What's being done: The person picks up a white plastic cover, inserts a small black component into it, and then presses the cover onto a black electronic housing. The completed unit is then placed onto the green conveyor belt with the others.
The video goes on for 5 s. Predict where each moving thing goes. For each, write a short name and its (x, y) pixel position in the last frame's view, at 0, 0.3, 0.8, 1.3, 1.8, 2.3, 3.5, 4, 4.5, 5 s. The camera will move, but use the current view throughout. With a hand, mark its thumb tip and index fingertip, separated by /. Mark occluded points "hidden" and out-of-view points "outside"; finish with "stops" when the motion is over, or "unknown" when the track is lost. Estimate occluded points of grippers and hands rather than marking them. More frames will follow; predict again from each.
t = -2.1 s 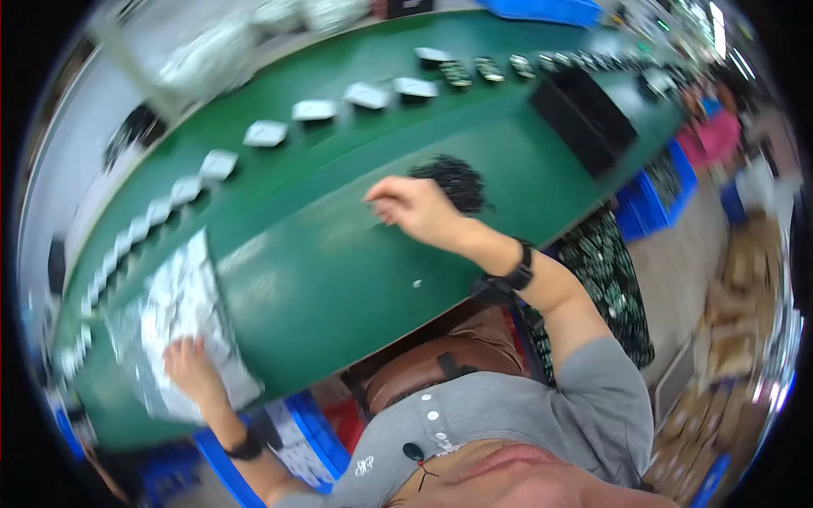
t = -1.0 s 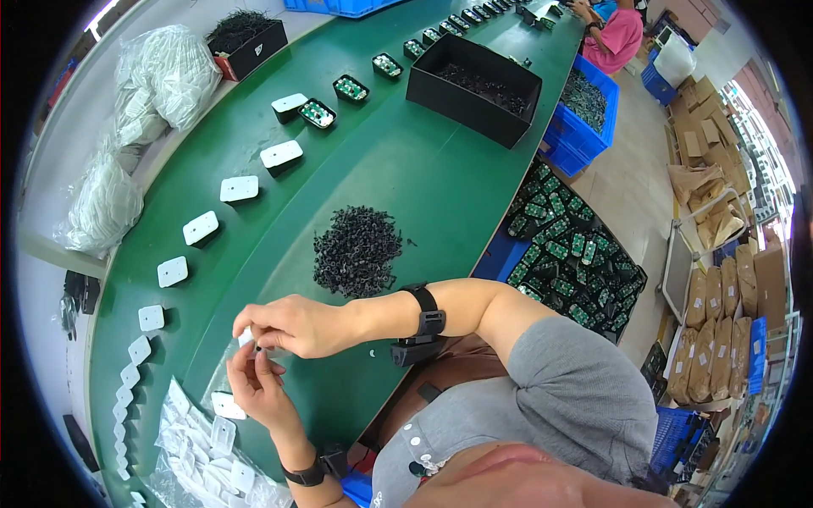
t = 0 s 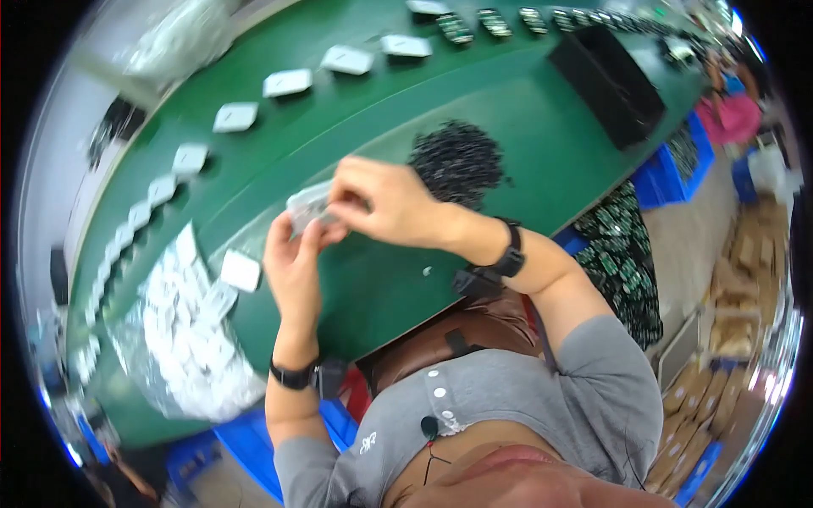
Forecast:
white plastic cover: (310, 206) (322, 200) (319, 206) (336, 208) (318, 241) (324, 231) hidden hidden (436, 93) (429, 39)
black housing with circuit board: (453, 28) (453, 28) (453, 28) (453, 28) (435, 29) (483, 51) (358, 251) (349, 234) (420, 79) (421, 62)
small black component: (322, 213) (325, 209) (324, 211) (328, 213) (312, 236) hidden hidden hidden hidden hidden
left hand: (315, 221)/(309, 201) (322, 217)/(323, 206) (312, 214)/(317, 214) (312, 222)/(329, 207) (292, 217)/(294, 220) (342, 243)/(309, 211) (329, 284)/(336, 248) (357, 259)/(333, 238) (236, 301)/(216, 284) (233, 309)/(214, 289)
right hand: (337, 204)/(345, 196) (339, 209)/(349, 205) (334, 213)/(339, 200) (335, 214)/(348, 196) (423, 26)/(453, 10) (475, 60)/(483, 37) (376, 257)/(349, 240) (362, 245)/(347, 200) (439, 90)/(432, 65) (426, 33)/(420, 31)

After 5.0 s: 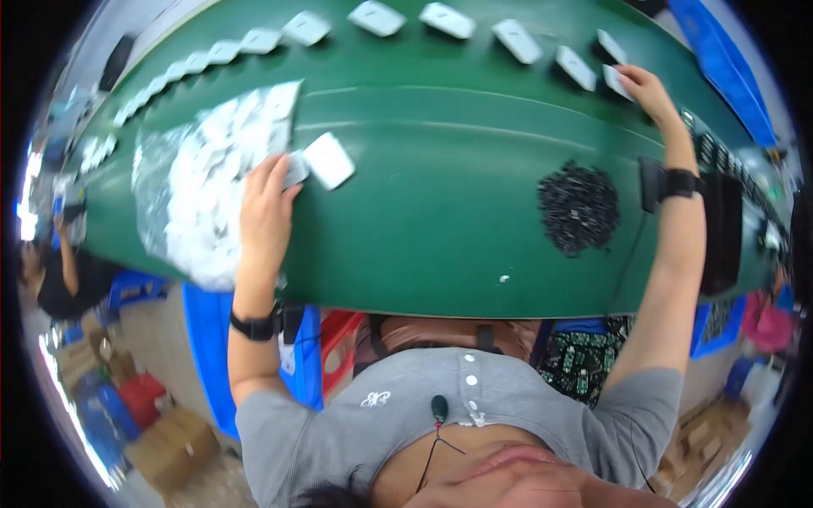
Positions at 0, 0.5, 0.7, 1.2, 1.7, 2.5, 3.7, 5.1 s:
white plastic cover: (617, 83) (622, 84) (599, 75) stops
white plastic cover: (293, 168) (291, 167) (275, 174) (462, 173) (476, 196) (482, 235) (513, 236) (508, 266)
black housing with circuit board: (611, 102) (610, 88) (589, 83) stops
small black component: hidden hidden hidden hidden hidden (492, 229) (508, 249) (492, 261)
left hand: (290, 187)/(286, 157) (294, 183)/(285, 145) (279, 181)/(266, 157) (446, 166)/(448, 164) (464, 188)/(469, 185) (483, 223)/(488, 220) (482, 232)/(487, 219) (486, 263)/(491, 258)
right hand: (618, 76)/(613, 69) (631, 77)/(629, 66) (608, 132)/(608, 118) (592, 170)/(594, 162) (576, 153)/(583, 151) (497, 239)/(505, 235) (512, 258)/(518, 260) (508, 270)/(520, 262)

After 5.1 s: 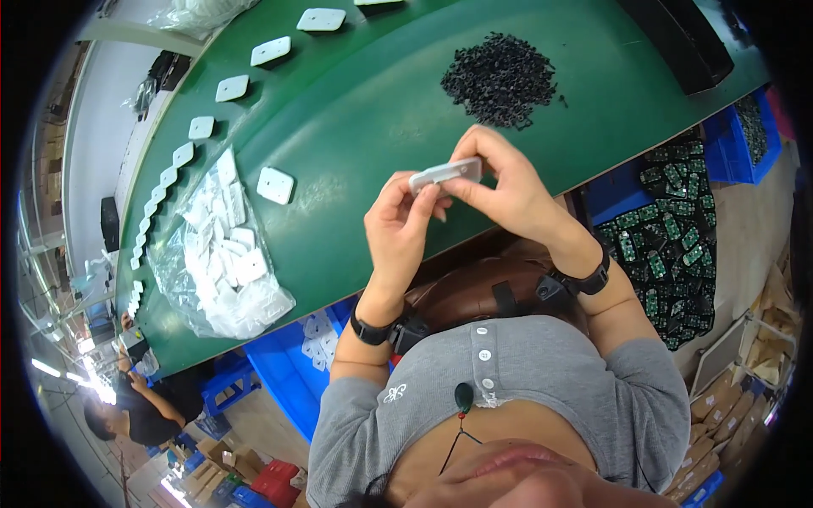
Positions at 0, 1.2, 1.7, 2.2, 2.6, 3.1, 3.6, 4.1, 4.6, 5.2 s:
white plastic cover: (445, 174) (395, 173) (380, 186) (386, 169) (392, 153) outside outside outside outside outside
white plastic cover: (276, 185) (276, 185) (276, 185) (276, 185) (276, 185) (276, 185) (277, 189) (294, 170) (286, 153) (367, 138)
black housing with circuit board: hidden (606, 61) (405, 160) (405, 171) (394, 137) hidden hidden hidden outside outside
small black component: (434, 180) (396, 170) hidden hidden hidden hidden hidden hidden hidden hidden
small black component: hidden hidden hidden hidden hidden hidden hidden (562, 91) (503, 95) (357, 132)
left hand: (432, 186)/(435, 179) (377, 198)/(370, 164) (361, 202)/(360, 164) (382, 208)/(368, 171) (386, 168)/(376, 164) (257, 216)/(253, 190) (268, 209)/(264, 185) (286, 191)/(280, 166) (269, 165)/(279, 152) (358, 138)/(353, 129)
right hand: (453, 179)/(461, 164) (598, 63)/(606, 39) (413, 172)/(381, 154) (410, 180)/(376, 165) (372, 152)/(358, 112) outside outside (566, 101)/(570, 86) (518, 99)/(513, 92) (366, 127)/(361, 111)

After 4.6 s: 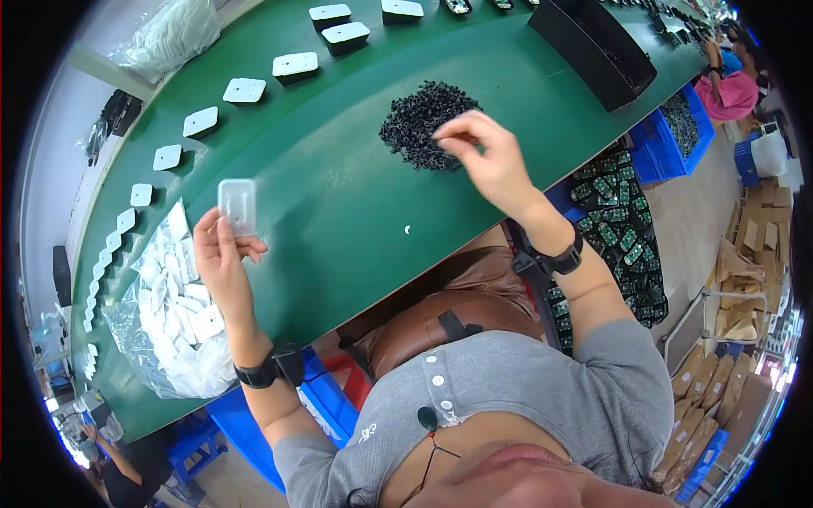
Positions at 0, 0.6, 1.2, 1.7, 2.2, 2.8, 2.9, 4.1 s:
white plastic cover: (236, 207) (314, 189) (310, 167) (306, 167) (317, 179) (300, 218) (300, 219) hidden
black housing with circuit board: (457, 5) (457, 5) (457, 5) (457, 5) (457, 5) (442, 5) (442, 4) (325, 203)
small black component: (434, 138) (303, 185) (307, 178) (303, 179) (296, 196) (290, 212) (291, 213) hidden
left hand: (220, 219)/(228, 206) (303, 190)/(298, 182) (303, 188)/(296, 169) (299, 186)/(299, 180) (299, 195)/(305, 191) (272, 192)/(275, 197) (273, 192)/(275, 197) (290, 242)/(294, 202)
right hand: (448, 140)/(443, 135) (311, 179)/(306, 164) (316, 174)/(319, 165) (310, 180)/(318, 172) (317, 190)/(328, 169) (427, 11)/outside (428, 11)/outside (329, 214)/(307, 197)

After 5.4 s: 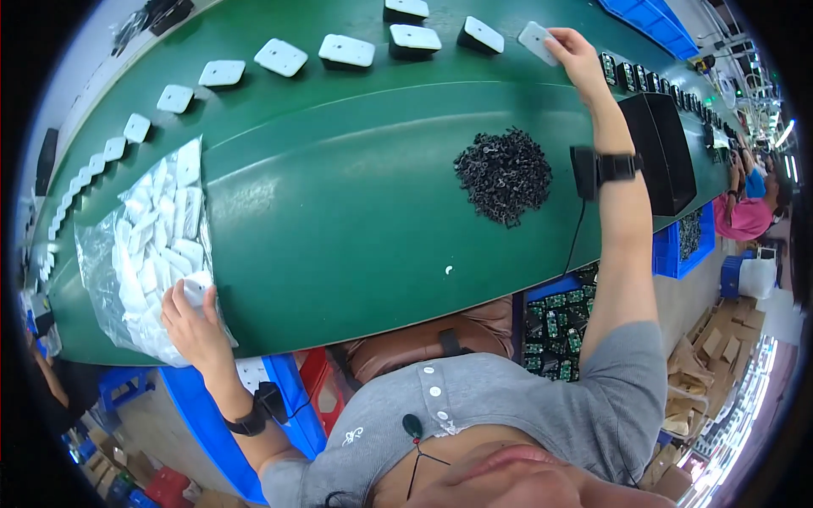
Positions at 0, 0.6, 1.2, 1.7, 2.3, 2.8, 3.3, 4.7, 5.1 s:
white plastic cover: (539, 42) (521, 35) (505, 30) stops
white plastic cover: (194, 288) (166, 285) (368, 182) (400, 200) (365, 191) (372, 168) (369, 176) (328, 194) (356, 229)
black housing with circuit board: (607, 69) (607, 69) (607, 69) (607, 69) (607, 69) (607, 69) (607, 69) (590, 153) (480, 182)
small black component: hidden hidden hidden (553, 160) (375, 191) (373, 177) (372, 180) hidden (360, 223)
left hand: (203, 287)/(178, 280) (163, 293)/(152, 276) (332, 183)/(336, 159) (368, 195)/(385, 183) (369, 195)/(374, 182) (368, 188)/(368, 176) (363, 185)/(361, 189) (327, 212)/(315, 172) (341, 239)/(350, 199)
right hand: (548, 37)/(548, 27) (557, 74)/(556, 64) (545, 171)/(550, 169) (552, 164)/(557, 164) (385, 189)/(382, 173) (385, 181)/(392, 174) (388, 175)/(402, 162) (588, 156)/(602, 138) (502, 192)/(504, 152)

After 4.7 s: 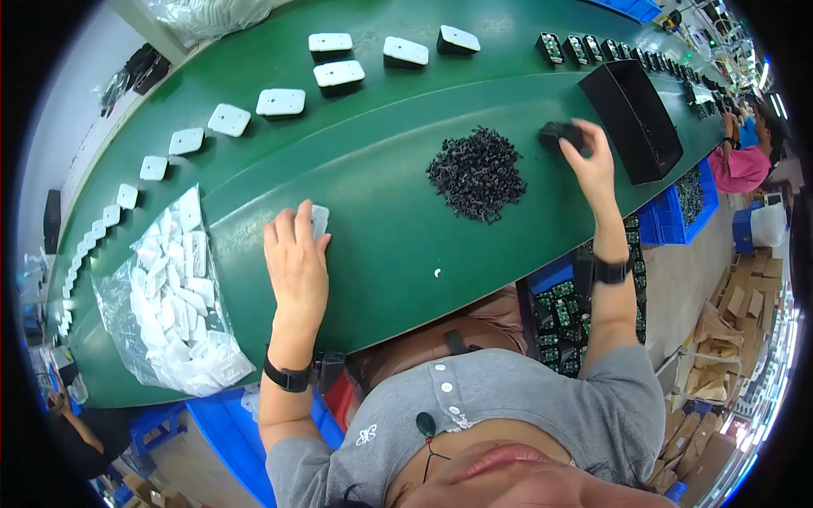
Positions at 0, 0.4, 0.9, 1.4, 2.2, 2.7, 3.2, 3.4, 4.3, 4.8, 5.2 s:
white plastic cover: (318, 221) (344, 248) (325, 253) (325, 253) (325, 253) (325, 253) (325, 253) (325, 253) hidden hidden hidden
black housing with circuit board: (563, 136) (453, 177) (333, 247) (329, 262) (357, 274) (356, 275) (365, 279) (365, 277) (345, 266) (338, 249) (343, 246)
left hand: (322, 237)/(303, 202) (335, 260)/(335, 222) (314, 264)/(304, 231) (329, 255)/(326, 230) (335, 267)/(345, 233) (355, 274)/(345, 238) (367, 281)/(355, 243) (366, 282)/(351, 245) (332, 265)/(325, 223) (313, 269)/(326, 232) (339, 271)/(331, 233)
right hand: (565, 140)/(576, 119) (476, 192)/(469, 153) (367, 247)/(336, 220) (368, 255)/(371, 228) (369, 268)/(363, 265) (370, 277)/(368, 272) (387, 276)/(372, 275) (386, 274)/(374, 273) (389, 245)/(364, 223) (367, 243)/(341, 223) (377, 237)/(342, 224)

